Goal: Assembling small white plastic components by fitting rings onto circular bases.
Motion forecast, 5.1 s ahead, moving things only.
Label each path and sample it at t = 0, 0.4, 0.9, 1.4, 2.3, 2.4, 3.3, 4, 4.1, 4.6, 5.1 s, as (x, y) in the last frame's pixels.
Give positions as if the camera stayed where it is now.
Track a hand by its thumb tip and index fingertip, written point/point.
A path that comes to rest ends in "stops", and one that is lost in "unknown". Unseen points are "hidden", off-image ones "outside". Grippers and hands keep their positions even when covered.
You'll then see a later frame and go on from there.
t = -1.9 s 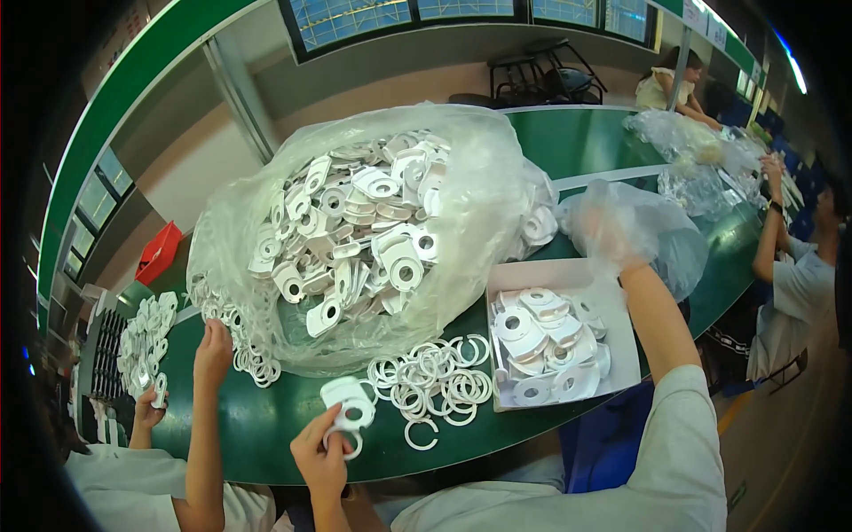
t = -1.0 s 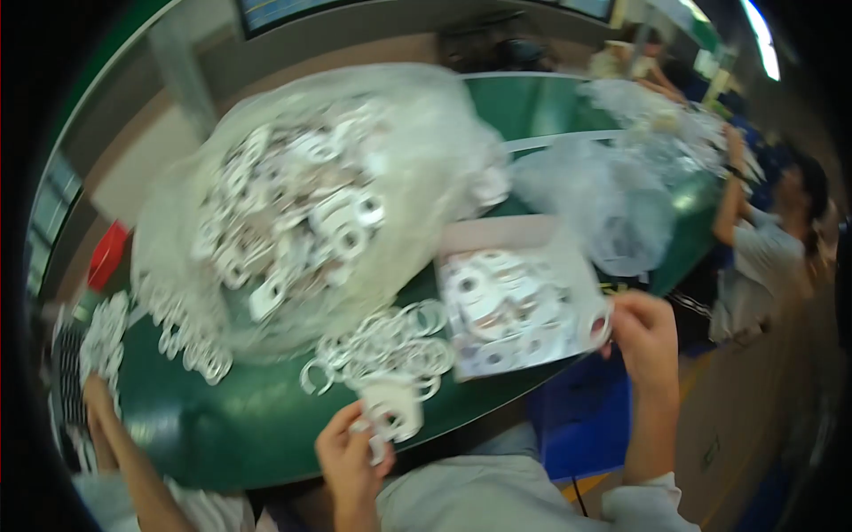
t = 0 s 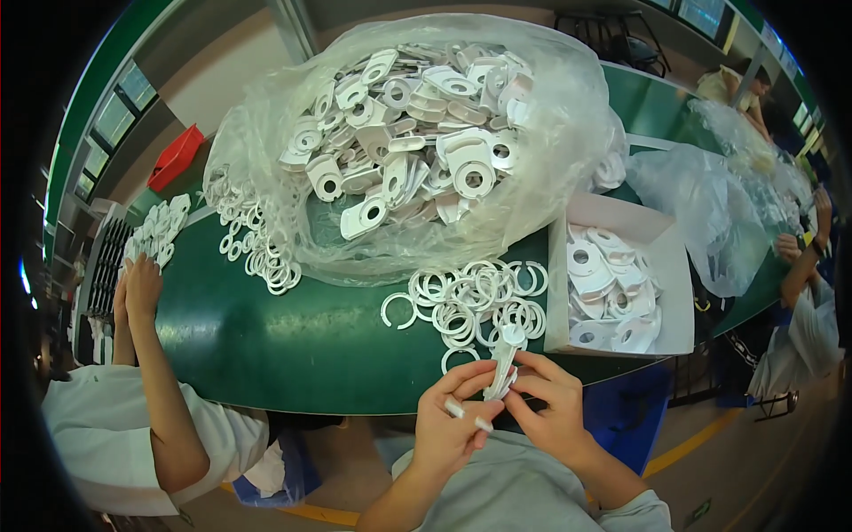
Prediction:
white plastic base plate: (506, 362) (486, 351) (503, 367) (509, 395) (480, 393) (480, 394) (480, 386) (487, 392) (490, 394) (497, 400) (494, 400)
white C-shaped ring: (467, 416) (458, 389) (474, 402) (474, 414) (372, 376) (377, 373) (462, 372) (470, 379) (471, 382) (485, 388) (483, 387)
white round insert: (507, 382) (494, 376) (497, 384) (485, 385) (465, 386) (465, 386) (466, 377) (474, 383) (476, 387) (487, 393) (484, 391)
left hand: (484, 389)/(493, 368) (454, 380)/(465, 363) (482, 391)/(480, 372) (484, 403)/(489, 384) (364, 366)/(360, 357) (364, 368)/(361, 360) (444, 379)/(438, 372) (452, 393)/(450, 373) (453, 393)/(451, 373) (460, 396)/(462, 384) (462, 392)/(461, 383)
right hand: (506, 396)/(505, 381) (494, 385)/(505, 363) (491, 393)/(506, 341) (497, 417)/(490, 378) (497, 379)/(473, 367) (498, 379)/(473, 367) (481, 400)/(478, 357) (486, 400)/(482, 369) (485, 407)/(477, 378) (487, 403)/(479, 392) (493, 391)/(484, 378)

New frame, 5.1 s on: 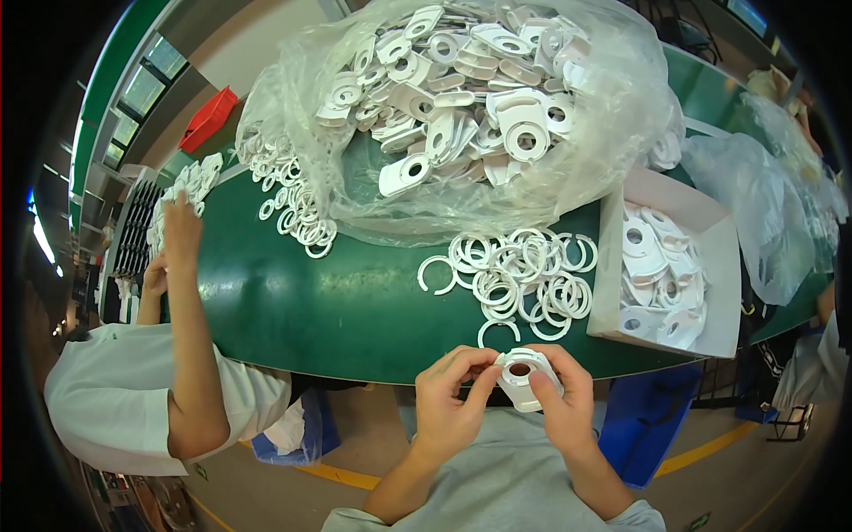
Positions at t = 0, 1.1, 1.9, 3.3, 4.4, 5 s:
white plastic base plate: (526, 378) (514, 377) hidden (689, 288) stops
white plastic base plate: (405, 174) (405, 174) (405, 176) (403, 352) (532, 379) (532, 366)
white round insert: hidden hidden hidden hidden (523, 369) (531, 353)
white C-shaped ring: (437, 274) (437, 274) (437, 274) (437, 274) (437, 274) (420, 281)
left hand: (496, 369)/(496, 358) (494, 375)/(494, 342) (413, 187)/(401, 168) (391, 349)/(387, 329) (507, 376)/(511, 340) (415, 298)/(412, 289)
right hand: (529, 371)/(520, 356) (534, 360)/(509, 346) (736, 258)/(729, 252) (732, 181)/(729, 169) (536, 372)/(527, 344) (541, 352)/(522, 345)

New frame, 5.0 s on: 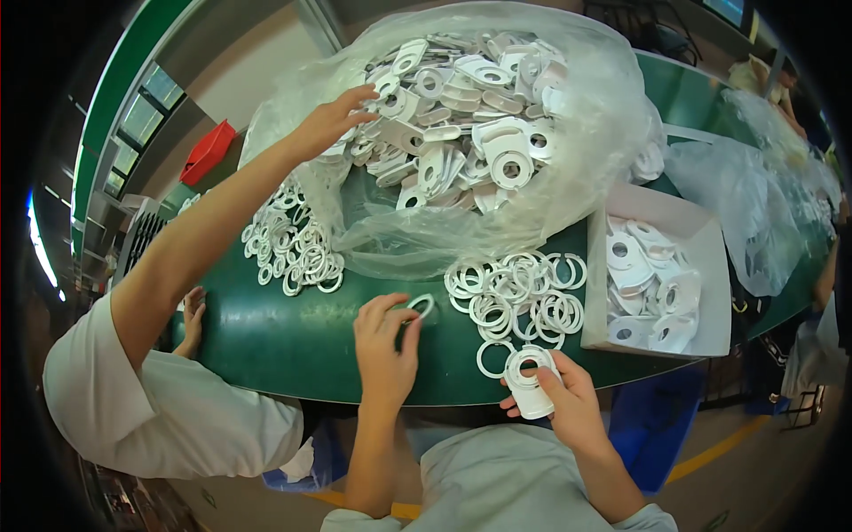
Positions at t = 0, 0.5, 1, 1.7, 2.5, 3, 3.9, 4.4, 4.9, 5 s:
small translucent plastic bag: (736, 210) (736, 210) (736, 210) (736, 210) (736, 210) (736, 210) (718, 193) (720, 199) (706, 198) (700, 197)
white plastic base plate: (532, 382) (520, 388) (518, 390) (525, 389) (526, 392) (518, 405) (667, 333) stops
white round insert: (528, 368) (513, 375) (510, 374) (518, 376) (521, 383) (515, 390) hidden hidden hidden hidden
white C-shaped ring: (419, 307) (484, 360) (504, 367) (508, 364) (520, 378) (516, 382) hidden hidden hidden hidden
white plastic base plate: hidden hidden hidden hidden (410, 198) (410, 198) (430, 166) (398, 171) (408, 201) (397, 206)
left hand: (415, 324)/(412, 315) (474, 345)/(478, 337) (510, 349)/(513, 342) (491, 361)/(499, 346) (498, 385)/(498, 369) (514, 385)/(513, 370) (434, 174)/(416, 163) (387, 182)/(387, 169) (400, 222)/(390, 219) (397, 223)/(384, 217)
right hand: (538, 367)/(519, 362) (541, 362)/(508, 364) (540, 366)/(505, 358) (527, 397)/(516, 349) (525, 389)/(518, 378) (525, 384)/(515, 387) (732, 170)/(725, 163) (700, 196)/(697, 183) (680, 197)/(672, 181) (672, 194)/(665, 176)

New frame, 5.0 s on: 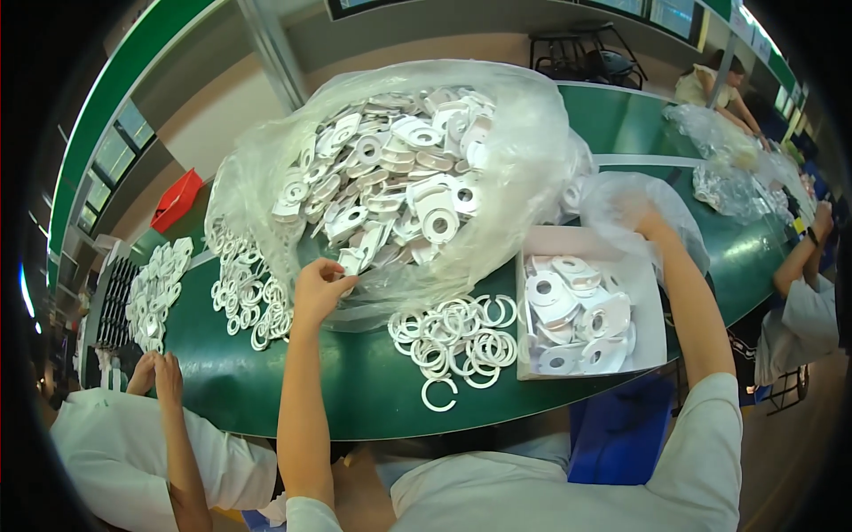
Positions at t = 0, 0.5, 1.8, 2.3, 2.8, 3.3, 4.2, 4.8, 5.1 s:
small translucent plastic bag: (643, 221) (661, 223) (673, 231) (673, 231) (677, 220) (671, 217) (678, 231) stops
white plastic base plate: (603, 356) (603, 356) (681, 310) (566, 349) stops
white plastic base plate: (350, 262) (316, 270) (372, 385) (384, 386) (388, 386) (384, 387) (368, 389) (491, 405) (476, 415)
white round insert: hidden hidden hidden hidden hidden hidden (696, 271) (496, 397) (470, 407)
left hand: (351, 277)/(340, 271) (311, 281)/(317, 280) (362, 385)/(352, 363) (378, 387)/(364, 367) (392, 386)/(377, 365) (387, 388)/(373, 367) (345, 385)/(340, 370) (470, 382)/(487, 363) (459, 403)/(470, 378)
right hand: (615, 222)/(608, 206) (656, 200)/(653, 195) (691, 306)/(692, 319) (635, 319)/(621, 297) (645, 209)/(647, 202) (639, 198)/(643, 200) (709, 266)/(705, 261) (520, 418)/(517, 406) (491, 428)/(484, 398)

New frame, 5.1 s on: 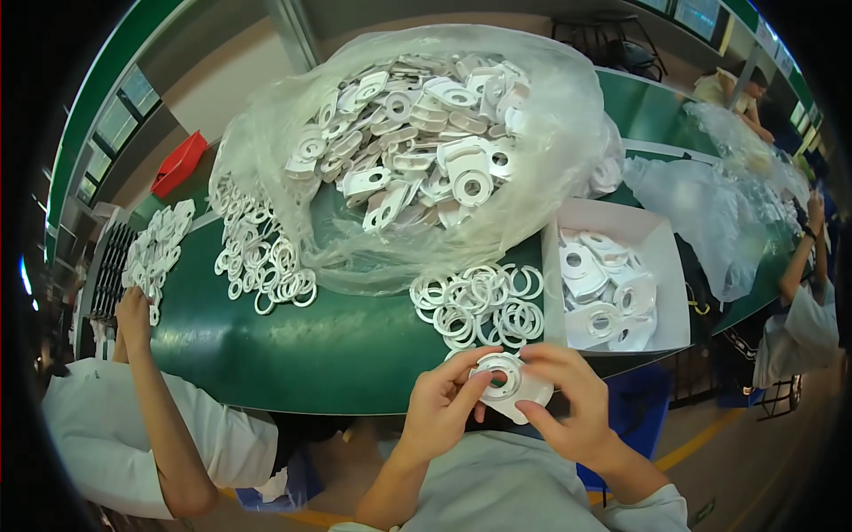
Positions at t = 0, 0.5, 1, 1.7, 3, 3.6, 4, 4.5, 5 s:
white plastic base plate: (511, 386) (511, 413) (510, 400) (497, 391) (503, 403) (497, 407) (492, 412) (484, 417) (479, 409)
white round insert: (498, 379) (504, 405) (506, 389) (494, 377) (502, 395) (497, 400) (492, 407) (481, 401) (474, 400)
white C-shaped ring: (462, 365) (461, 364) (441, 373) (490, 372) (500, 390) (497, 399) (492, 405) (480, 398) (474, 397)
left hand: (485, 375)/(495, 349) (461, 388)/(460, 370) (443, 374)/(430, 366) (473, 376)/(474, 368) (482, 394)/(483, 382) (483, 406)/(491, 389) (482, 415)/(489, 396) (484, 408)/(482, 383) (482, 408)/(475, 381)
right hand: (519, 401)/(517, 368) (506, 415)/(496, 402) (511, 398)/(501, 382) (524, 376)/(494, 367) (500, 404)/(498, 389) (496, 406)/(487, 404) (496, 411)/(486, 413) (496, 393)/(482, 408) (500, 392)/(479, 393)

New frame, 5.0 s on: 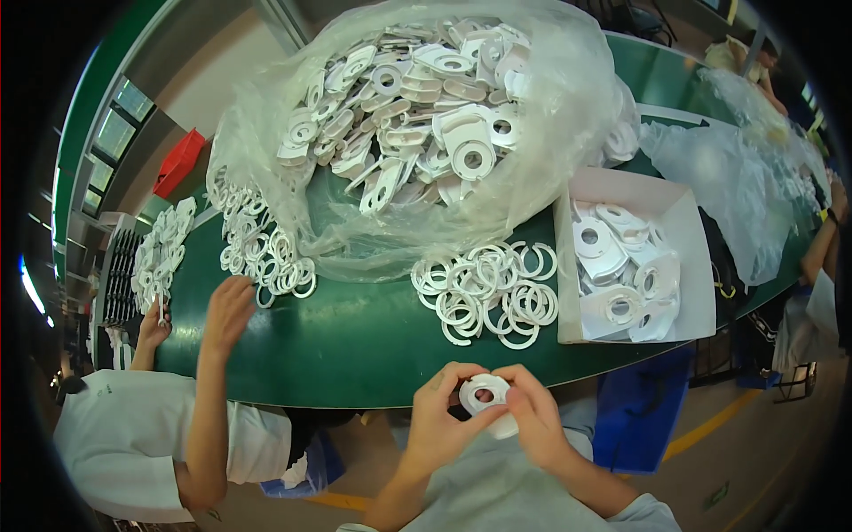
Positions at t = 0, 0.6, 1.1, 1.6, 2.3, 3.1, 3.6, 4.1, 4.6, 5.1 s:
small translucent plastic bag: (718, 194) (718, 194) (716, 189) (716, 178) (712, 181) (717, 170) stops
white plastic base plate: (489, 403) (678, 228) (595, 217) stops
white plastic base plate: hidden hidden (355, 183) (385, 347) (392, 350) (519, 381) (502, 404) (488, 396) (481, 390) (481, 389)
white round insert: hidden hidden hidden hidden hidden (513, 374) (494, 396) (481, 387) (475, 377) (477, 376)
white C-shaped ring: hidden hidden hidden hidden hidden (301, 279) (301, 279) (298, 280) (365, 340) (377, 347)
left hand: (493, 401)/(484, 373) (393, 283)/(389, 281) (339, 193)/(334, 178) (356, 353)/(360, 344) (359, 348)/(357, 335) (493, 381)/(502, 347) (439, 384)/(442, 365) (285, 280)/(280, 273) (353, 343)/(350, 344) (372, 334)/(369, 321)
right hand: (510, 386)/(489, 385) (678, 240)/(675, 213) (762, 210)/(756, 207) (665, 129)/(666, 129) (731, 170)/(728, 171) (522, 428)/(521, 394) (501, 407)/(483, 387) (489, 391)/(472, 381) (487, 380)/(466, 371) (492, 381)/(467, 369)

